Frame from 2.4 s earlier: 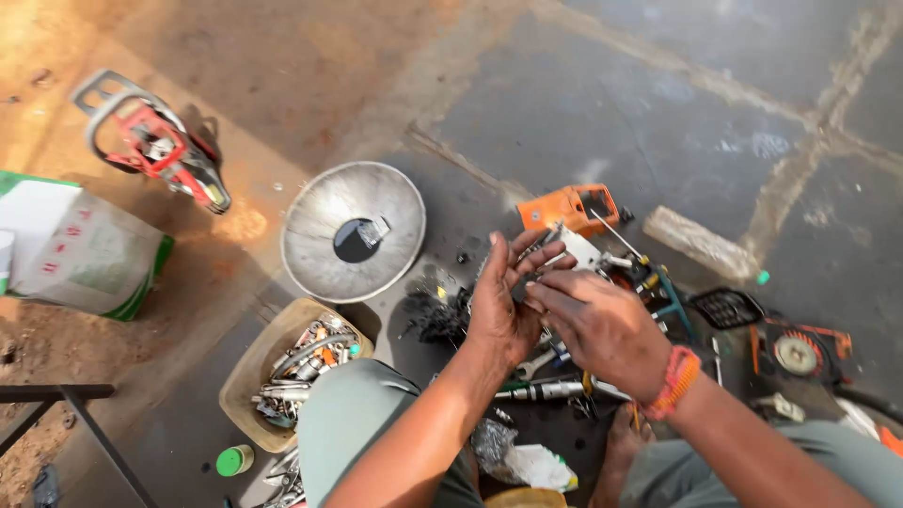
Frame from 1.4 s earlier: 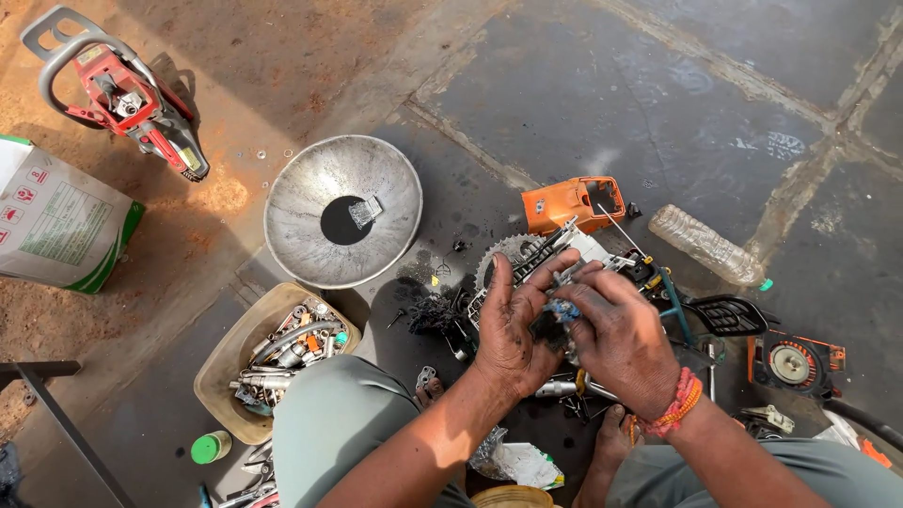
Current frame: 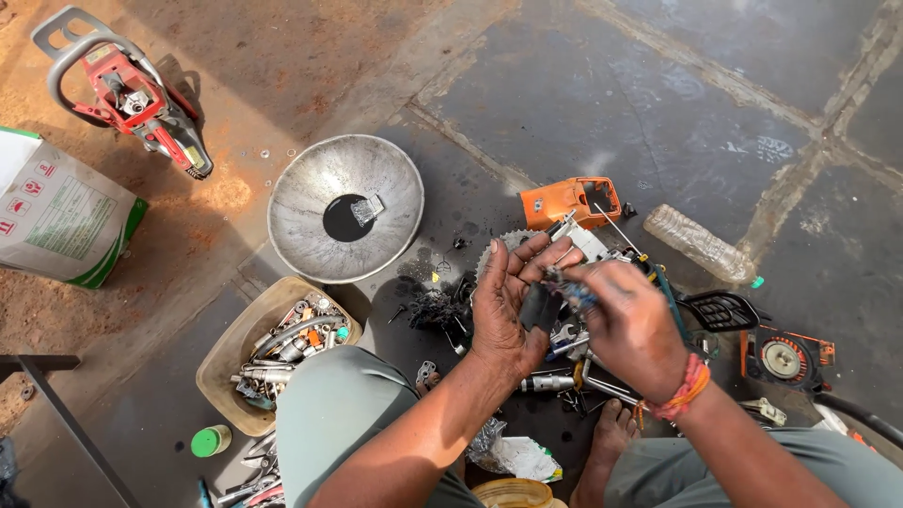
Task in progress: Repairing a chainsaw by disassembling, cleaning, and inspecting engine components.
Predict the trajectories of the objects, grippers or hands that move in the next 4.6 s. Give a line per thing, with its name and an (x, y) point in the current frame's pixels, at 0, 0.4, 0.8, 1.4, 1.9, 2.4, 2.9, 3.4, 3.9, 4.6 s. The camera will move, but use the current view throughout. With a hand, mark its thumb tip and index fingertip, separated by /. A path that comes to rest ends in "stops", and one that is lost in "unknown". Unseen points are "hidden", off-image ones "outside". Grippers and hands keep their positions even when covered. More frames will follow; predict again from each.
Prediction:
crumpled blue sealant tube: (576, 295) (582, 336) (595, 328) (570, 280) (543, 322) (540, 328) (566, 307) (605, 293) (608, 314) (531, 304)
small dark cover plate: (538, 306) (555, 303) (538, 296) (552, 302) (551, 302) (549, 301) (548, 301) (568, 300) (576, 282) hidden
left hand: (485, 241)/(546, 236) (531, 252)/(562, 235) (507, 251)/(561, 247) (510, 252)/(577, 246) (511, 250)/(577, 242) (521, 253)/(585, 251) (528, 252)/(583, 245) (537, 255)/(572, 224) (553, 270)/(587, 267) (510, 256)/(563, 245)
right hand: (587, 301)/(574, 273) (572, 310)/(564, 299) (575, 335)/(570, 314) (580, 294)/(566, 259) (579, 318)/(546, 294) (570, 326)/(546, 296) (582, 330)/(560, 300) (607, 296)/(589, 272) (599, 311)/(598, 295) (559, 330)/(536, 283)

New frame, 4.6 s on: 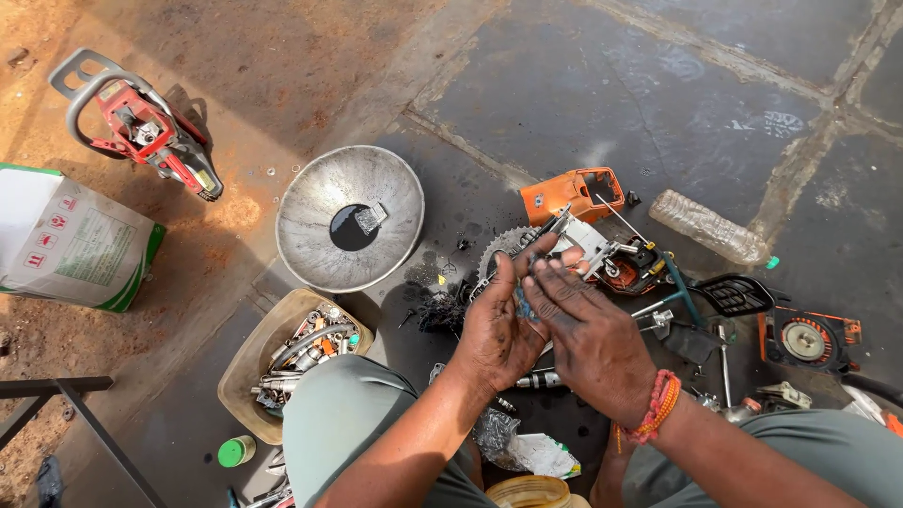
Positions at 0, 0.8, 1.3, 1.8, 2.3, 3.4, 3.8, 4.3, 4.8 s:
crumpled blue sealant tube: (525, 302) (640, 274) (635, 279) (611, 279) (615, 284) (607, 292) (601, 295) (593, 302) (594, 302)
left hand: (501, 256)/(554, 241) (515, 251)/(522, 251) (510, 291)/(509, 283) (511, 311)/(511, 305) (508, 298)/(516, 284) (514, 322)/(524, 312) (520, 321)/(526, 308) (521, 319)/(529, 309) (508, 310)/(500, 294)
right hand: (555, 326)/(527, 280) (617, 264)/(643, 280) (605, 279)/(628, 278) (596, 286)/(613, 280) (591, 291)/(606, 281) (586, 298)/(599, 290) (583, 300)/(592, 288) (574, 305)/(590, 297) (575, 308)/(593, 302)

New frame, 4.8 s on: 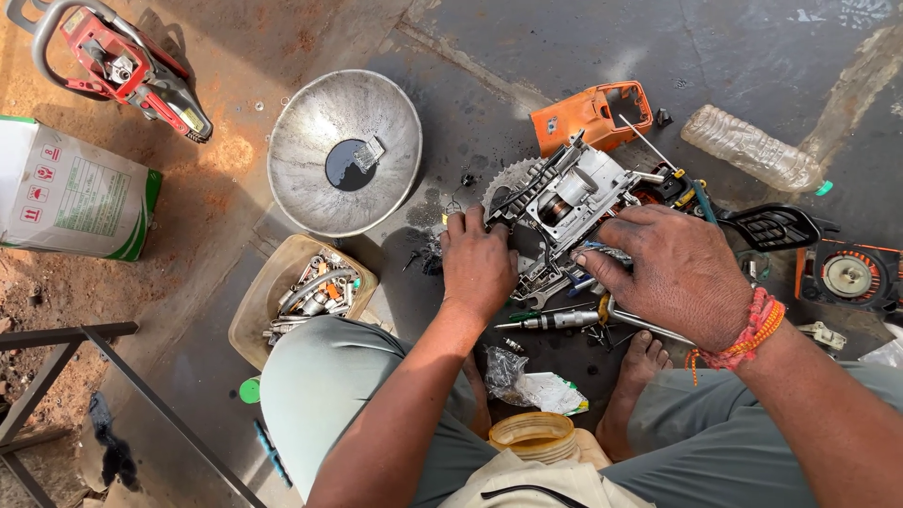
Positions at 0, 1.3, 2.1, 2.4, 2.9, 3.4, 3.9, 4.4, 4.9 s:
left hand: (511, 255)/(503, 237) (525, 265)/(528, 260) (543, 256)/(529, 237) (541, 256)/(524, 233) (529, 269)/(515, 238) (522, 264)/(514, 261) (524, 263)/(520, 262) (527, 264)/(514, 238) (528, 268)/(510, 235)
right hand: (583, 261)/(606, 251) (577, 266)/(602, 257) (581, 268)/(597, 253) (563, 281)/(553, 256) (581, 239)/(577, 226) (570, 266)/(548, 255) stops

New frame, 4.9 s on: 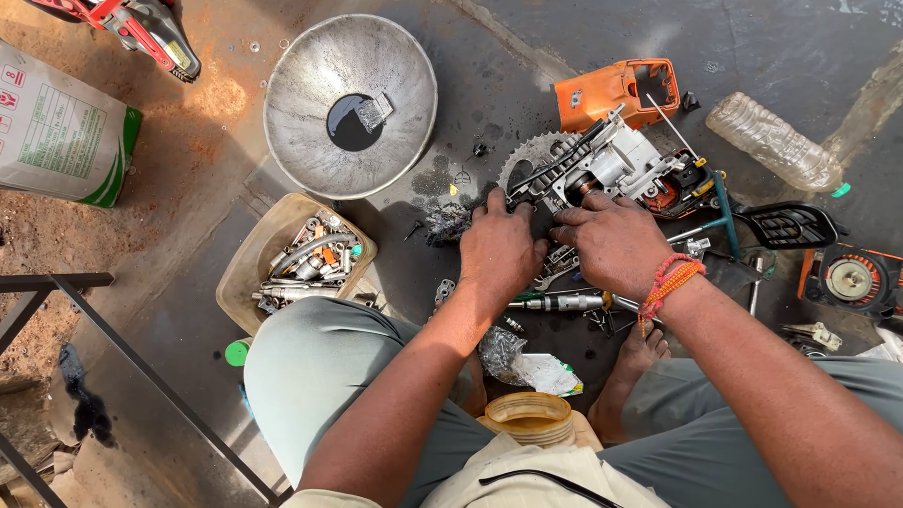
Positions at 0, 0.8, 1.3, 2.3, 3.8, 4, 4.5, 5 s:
small dark cover plate: (542, 222) (546, 213) (547, 217) (556, 226) (562, 222) (557, 218) (558, 221) (548, 219)
left hand: (543, 248)/(525, 212) (529, 189)/(527, 183) (522, 188)/(521, 178) (547, 226)/(517, 179) (554, 231)/(538, 222) (552, 221)/(542, 218) (550, 224)/(538, 219) (534, 232)/(541, 210)
right hand: (589, 253)/(561, 236) (546, 242)/(563, 222) (568, 225)/(569, 213) (595, 226)/(582, 215) (585, 232)/(575, 212) (576, 221)/(570, 209) (581, 229)/(560, 206) (587, 240)/(565, 227)

